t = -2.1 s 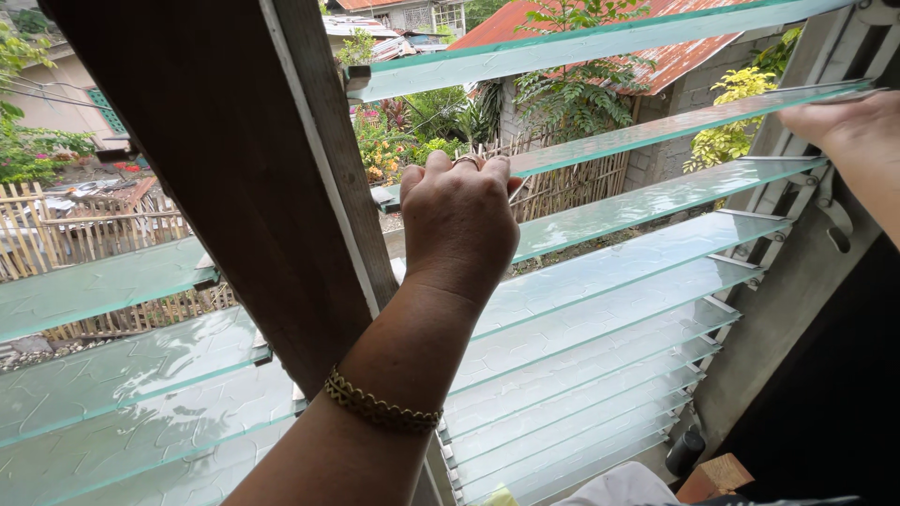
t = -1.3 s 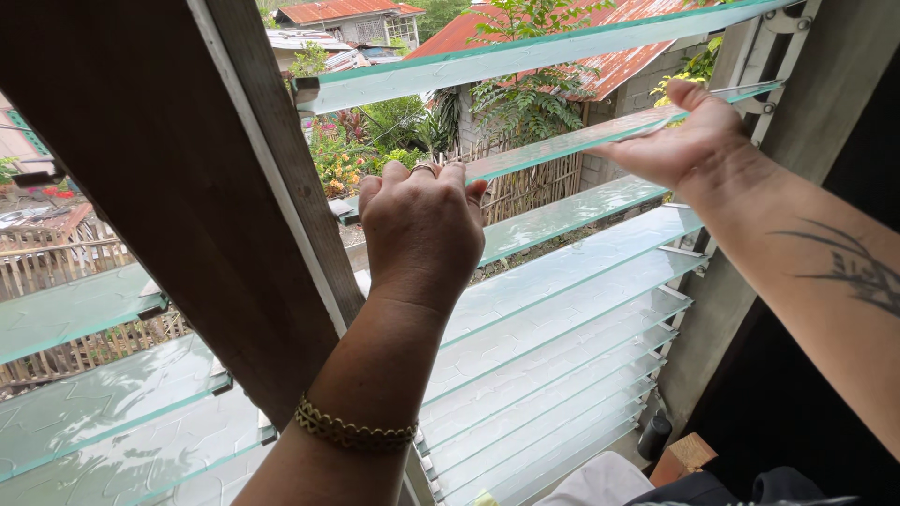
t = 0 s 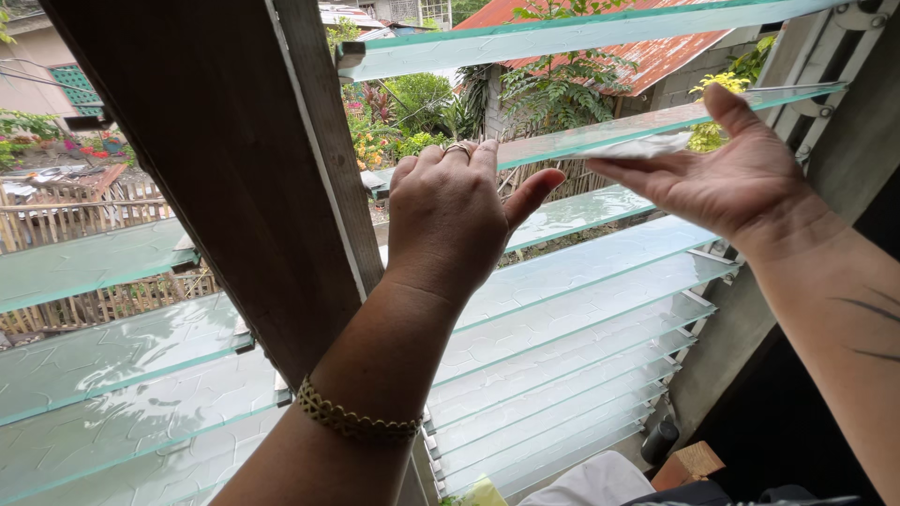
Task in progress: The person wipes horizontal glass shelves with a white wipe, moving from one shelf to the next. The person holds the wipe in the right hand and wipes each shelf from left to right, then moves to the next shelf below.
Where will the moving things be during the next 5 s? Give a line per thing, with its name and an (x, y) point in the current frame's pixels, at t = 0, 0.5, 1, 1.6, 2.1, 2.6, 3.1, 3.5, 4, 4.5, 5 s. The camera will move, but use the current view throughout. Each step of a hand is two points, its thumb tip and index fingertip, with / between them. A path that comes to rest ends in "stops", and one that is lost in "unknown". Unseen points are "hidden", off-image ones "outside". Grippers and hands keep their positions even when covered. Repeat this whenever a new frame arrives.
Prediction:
white wipe: (640, 146) (620, 157) (633, 178) (646, 199) (634, 192) (483, 244) (633, 191) (509, 225) (484, 232) (674, 179) (707, 168)
left hand: (561, 182)/(483, 145) (527, 176)/(488, 146) (508, 177)/(490, 148) (508, 173)/(499, 138) (498, 253)/(464, 233) (498, 252)/(457, 259) (490, 247)/(459, 265) (492, 246)/(457, 266) (492, 246)/(458, 266) (498, 247)/(456, 261) (498, 248)/(457, 257)
right hand: (705, 83)/(612, 146) (663, 143)/(615, 161) (562, 224)/(567, 210) (635, 218)/(631, 189) (639, 225)/(623, 183) (504, 271)/(468, 226) (650, 234)/(635, 182) (522, 231)/(521, 225) (478, 210)/(504, 224) (679, 163)/(687, 178) (711, 158)/(729, 177)

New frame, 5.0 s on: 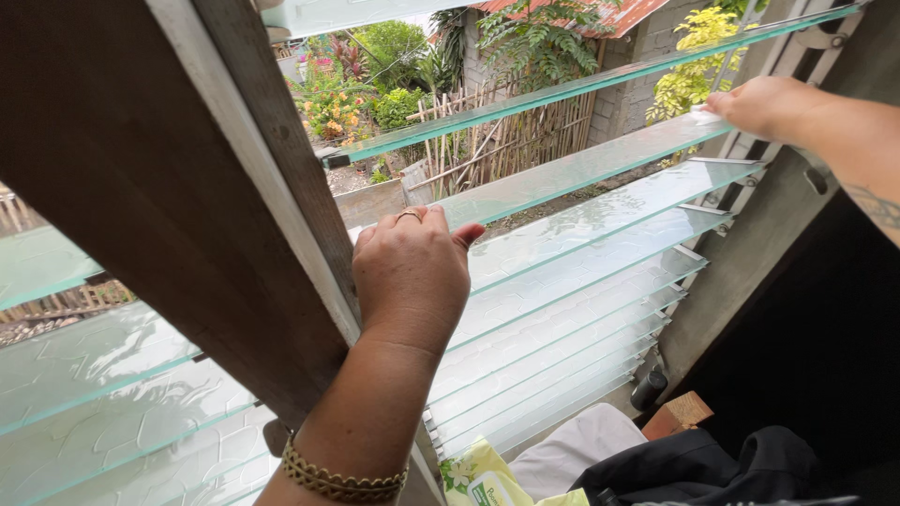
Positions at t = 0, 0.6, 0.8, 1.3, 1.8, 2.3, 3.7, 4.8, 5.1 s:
white wipe: (705, 115) (682, 130) (652, 139) (598, 160) (561, 183) (683, 171) hidden (680, 158) (625, 175)
right hand: (709, 104)/(728, 125) (694, 124)/(686, 124) (664, 120)/(665, 131) (623, 148)/(610, 151) (588, 196)/(565, 179) (711, 152)/(685, 149) (521, 151)/(435, 216) (733, 103)/(643, 159) (671, 124)/(601, 178)

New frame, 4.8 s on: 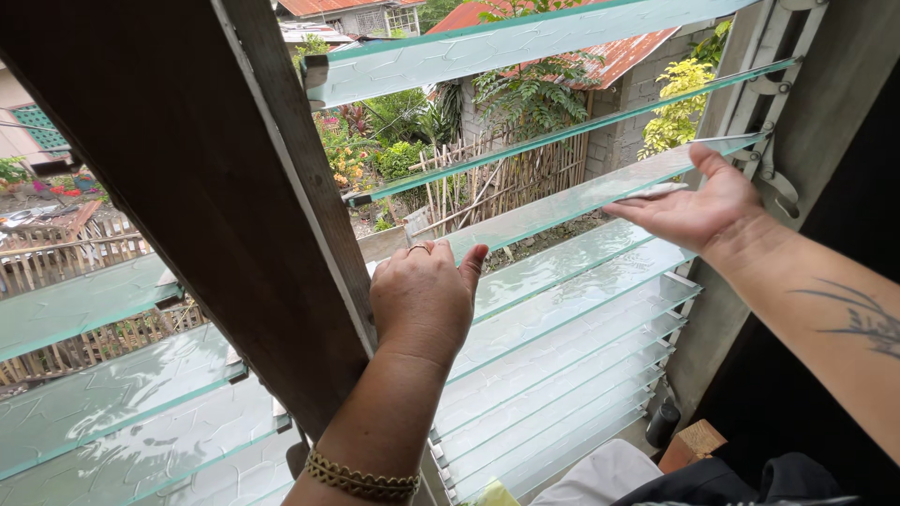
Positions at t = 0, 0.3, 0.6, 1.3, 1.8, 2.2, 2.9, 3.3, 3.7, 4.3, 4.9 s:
white wipe: (652, 193) (606, 210) (634, 199) (697, 176) (741, 160) (670, 196) (563, 271) (592, 247) (565, 263) (497, 302) (614, 243)
left hand: (484, 249)/(442, 268) (480, 251)/(440, 266) (482, 251)/(442, 266) (480, 252)/(443, 257) (482, 253)/(446, 249) (482, 253)/(445, 254) (481, 253)/(446, 264) stops
right hand: (690, 145)/(621, 195) (640, 165)/(585, 213) (738, 128)/(691, 169) (746, 137)/(721, 187) (759, 131)/(705, 148) (687, 197)/(665, 196) (570, 307)/(553, 261) (594, 284)/(594, 239) (581, 297)/(568, 253) (510, 336)/(485, 294) (610, 249)/(608, 245)

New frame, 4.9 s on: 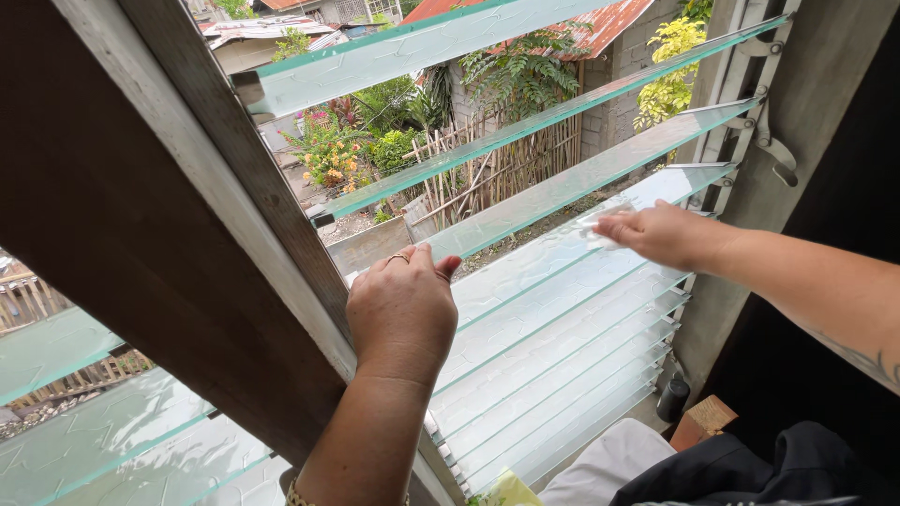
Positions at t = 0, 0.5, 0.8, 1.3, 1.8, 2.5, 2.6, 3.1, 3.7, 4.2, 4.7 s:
white wipe: (607, 225) (670, 171) (659, 178) (486, 274) (580, 222) (535, 251) (498, 270) (569, 238) (578, 242) (588, 253) (635, 226)
left hand: (448, 255)/(425, 267) (442, 254)/(426, 275) (443, 254)/(425, 277) (437, 250)/(426, 273) (414, 263)/(409, 260) (392, 306)/(406, 259) (395, 303)/(406, 260) (411, 301)/(399, 253) (484, 305)/(458, 315) (482, 303)/(458, 317) (477, 302)/(457, 319)
right hand: (604, 233)/(602, 228) (686, 172)/(698, 171) (679, 173)/(694, 178) (498, 267)/(503, 271) (580, 218)/(593, 226) (566, 293)/(528, 248) (534, 309)/(493, 261) (589, 258)/(562, 239) (594, 260)/(572, 239) (613, 230)/(570, 246) (645, 168)/(605, 190)

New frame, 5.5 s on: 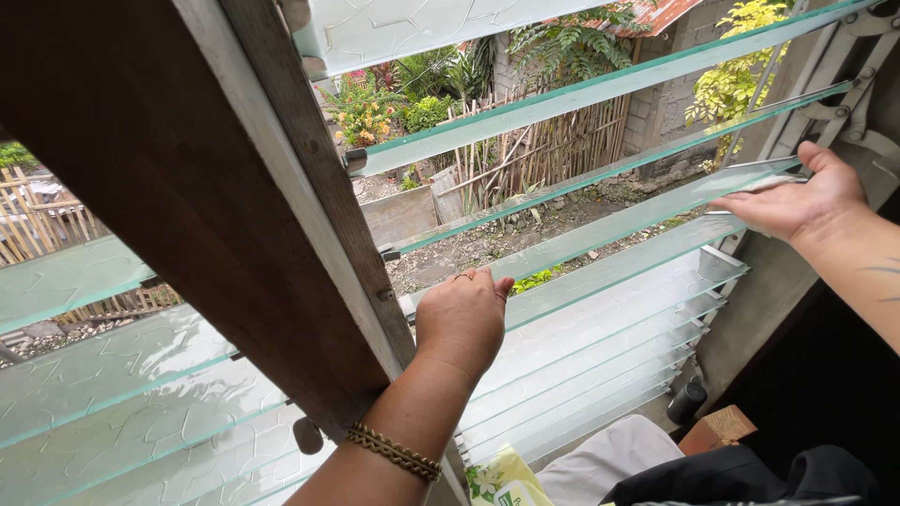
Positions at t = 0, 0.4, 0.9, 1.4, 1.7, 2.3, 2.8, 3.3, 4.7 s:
white wipe: (762, 186) (783, 177) (808, 166) (698, 212) (661, 224) (629, 239) (601, 253) (545, 273) (638, 258)
right hand: (800, 144)/(741, 182) (805, 131)/(745, 184) (845, 130)/(773, 166) (741, 165)/(679, 215) (688, 180)/(631, 221) (651, 184)/(597, 236) (648, 193)/(580, 250) (553, 243)/(512, 279) (653, 294)/(651, 259)

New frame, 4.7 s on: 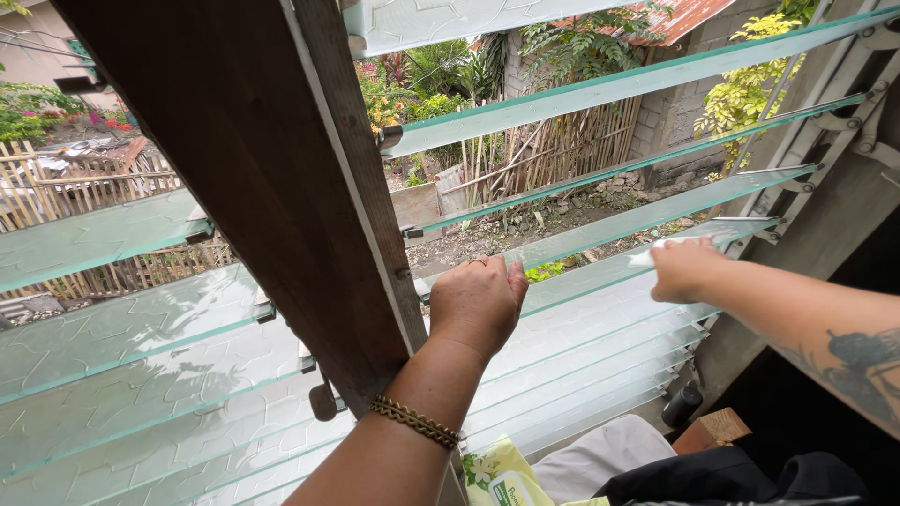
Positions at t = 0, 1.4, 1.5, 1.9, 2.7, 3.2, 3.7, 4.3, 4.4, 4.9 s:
white wipe: (645, 256) (622, 255) (601, 261) (542, 284) (602, 272) (562, 293) (657, 249) (618, 256) (655, 242) (573, 272)
left hand: (521, 265)/(498, 283) (521, 265)/(498, 280) (521, 268)/(497, 281) (523, 265)/(502, 279) (525, 267)/(509, 245) (534, 330)/(515, 286) (507, 324)/(505, 300) (497, 325)/(508, 299) (498, 326)/(508, 300) (502, 327)/(512, 306)
right hand: (658, 292)/(658, 258) (649, 297)/(622, 250) (638, 304)/(608, 260) (589, 326)/(535, 283) (637, 301)/(600, 267) (576, 319)/(566, 284) (659, 244)/(665, 243) (622, 248)/(622, 245) (643, 238)/(644, 234) (584, 267)/(575, 264)

